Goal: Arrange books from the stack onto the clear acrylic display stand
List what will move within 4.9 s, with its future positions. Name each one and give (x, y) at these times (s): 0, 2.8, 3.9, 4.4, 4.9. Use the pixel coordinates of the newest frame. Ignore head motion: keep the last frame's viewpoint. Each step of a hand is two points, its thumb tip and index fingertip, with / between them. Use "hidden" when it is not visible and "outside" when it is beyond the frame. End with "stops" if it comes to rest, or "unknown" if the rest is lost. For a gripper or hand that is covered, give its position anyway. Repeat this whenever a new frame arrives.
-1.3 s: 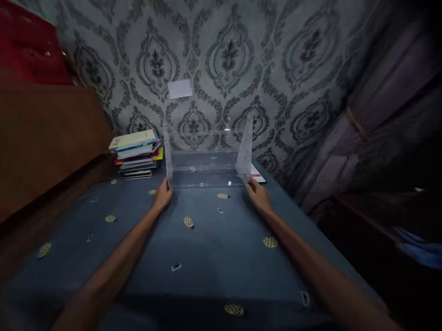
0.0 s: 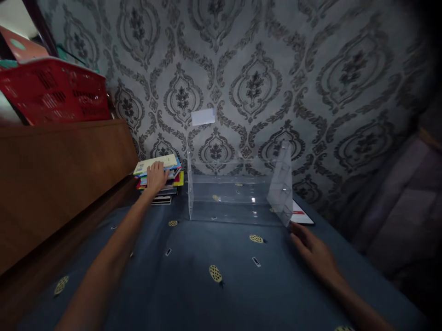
pale yellow and green paperback book: (156, 165) (151, 235) (209, 299) (220, 291) (220, 291)
left hand: (167, 170)/(164, 164) (149, 220)/(148, 211) (192, 291)/(194, 258) (134, 216)/(135, 209) (127, 207)/(127, 205)
right hand: (289, 233)/(286, 223) (282, 237)/(277, 233) unknown

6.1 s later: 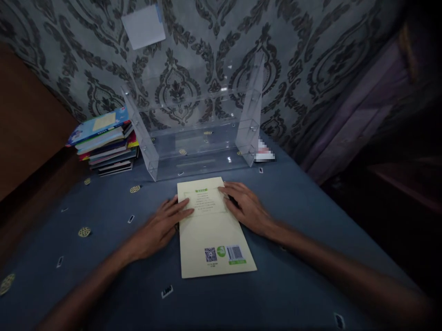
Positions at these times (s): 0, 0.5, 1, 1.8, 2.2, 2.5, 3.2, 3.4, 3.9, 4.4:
pale yellow and green paperback book: (210, 223) (212, 227) (213, 226) (211, 226) (211, 226) (211, 227) (209, 225) (209, 226) (201, 218) (192, 217)
left hand: (177, 226)/(194, 209) (185, 198)/(190, 186) (173, 195)/(177, 175) (178, 193)/(182, 183) (185, 197)/(188, 186) (205, 206)/(207, 183) (249, 298)/(271, 259) (247, 281)/(264, 251) (210, 191)/(203, 186) (188, 188)/(183, 188)
right hand: (225, 198)/(214, 190) (207, 199)/(199, 192) (181, 198)/(173, 194) (208, 193)/(199, 187) (222, 187)/(212, 178) (224, 178)/(214, 173) (225, 179)/(213, 173) (224, 179)/(213, 174) (232, 170)/(219, 170) (225, 176)/(218, 176)

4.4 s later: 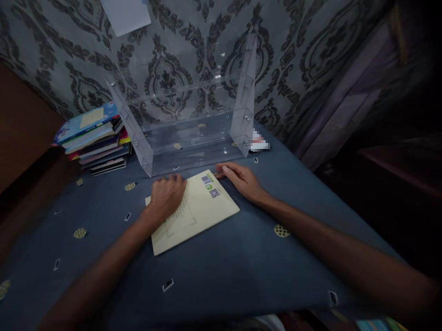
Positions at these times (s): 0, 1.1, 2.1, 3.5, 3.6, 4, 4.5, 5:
pale yellow and green paperback book: (189, 211) (194, 224) (190, 215) (190, 215) (190, 215) (189, 215) (189, 211) (188, 208)
left hand: (184, 181)/(178, 182) (205, 192)/(202, 177) (190, 185)/(192, 175) (210, 239)/(222, 215) (213, 268)/(227, 229) (215, 271)/(228, 233) (218, 260)/(229, 226) (216, 251)/(226, 219)
right hand: (221, 167)/(213, 168) (226, 163)/(218, 166) (218, 175)/(210, 167) (212, 178)/(205, 170) (213, 178)/(205, 171) (211, 179)/(203, 174) (209, 185)/(200, 182) (209, 186)/(200, 184)

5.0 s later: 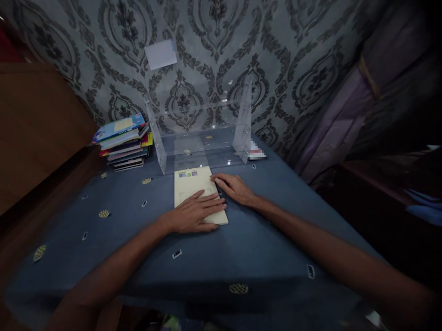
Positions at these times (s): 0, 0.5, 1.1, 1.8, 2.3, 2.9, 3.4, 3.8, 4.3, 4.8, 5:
left hand: (219, 229)/(228, 207) (219, 229)/(228, 207) (220, 229)/(228, 208) (219, 230)/(229, 207) (220, 232)/(228, 207) (217, 220)/(225, 206) (207, 187)/(213, 178) (202, 176)/(209, 172) (198, 175)/(206, 168) (204, 185)/(205, 171) (205, 193)/(206, 175)
right hand: (216, 180)/(208, 180) (216, 179)/(209, 180) (216, 179)/(210, 183) (220, 176)/(212, 183) (221, 175)/(213, 183) (220, 174)/(213, 184) (221, 173)/(211, 178) (210, 189)/(204, 189) (207, 177)/(199, 175) stops

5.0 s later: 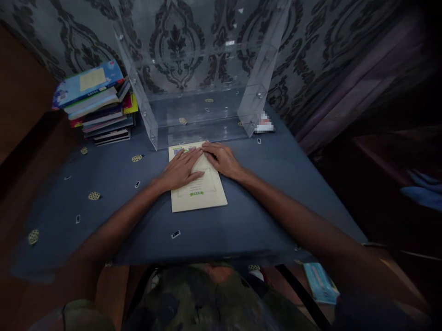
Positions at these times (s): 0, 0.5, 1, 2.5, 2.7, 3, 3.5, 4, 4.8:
left hand: (204, 173)/(204, 152) (207, 217)/(220, 200) (206, 211)/(219, 201) (205, 209)/(219, 196) (203, 204)/(212, 186) (207, 208)/(219, 200) (206, 209)/(219, 201) (189, 174)/(195, 160) (185, 166)/(187, 155)
right hand: (206, 154)/(196, 150) (206, 154)/(198, 150) (209, 164)/(198, 158) unknown

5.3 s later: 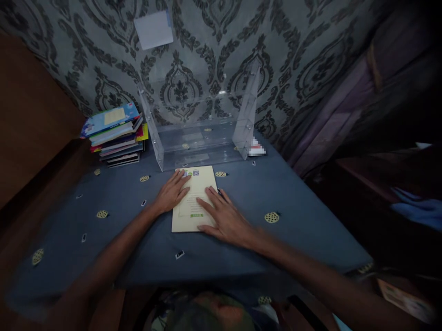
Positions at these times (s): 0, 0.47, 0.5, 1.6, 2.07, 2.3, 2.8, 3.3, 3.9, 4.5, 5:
pale yellow and green paperback book: (197, 197) (199, 221) (200, 222) (194, 229) (212, 169) (211, 168) (203, 193) stops
left hand: (189, 188)/(190, 176) (194, 209)/(197, 192) (194, 210)/(198, 193) (184, 197)/(198, 205) (180, 166)/(189, 162) (185, 160)/(196, 158) (185, 178)/(185, 178) (180, 183)/(183, 176) (182, 184)/(183, 174) (208, 189)/(209, 175) (231, 245)/(245, 225)
right hand: (198, 228)/(196, 200) (215, 288)/(200, 247) (216, 290)/(200, 253) (214, 254)/(205, 240) (241, 147)/(231, 159) (236, 145)/(229, 157) (211, 161)/(211, 173) (200, 179)/(192, 171) (209, 176)/(201, 167) (212, 168)/(205, 162) (213, 168)/(205, 163)

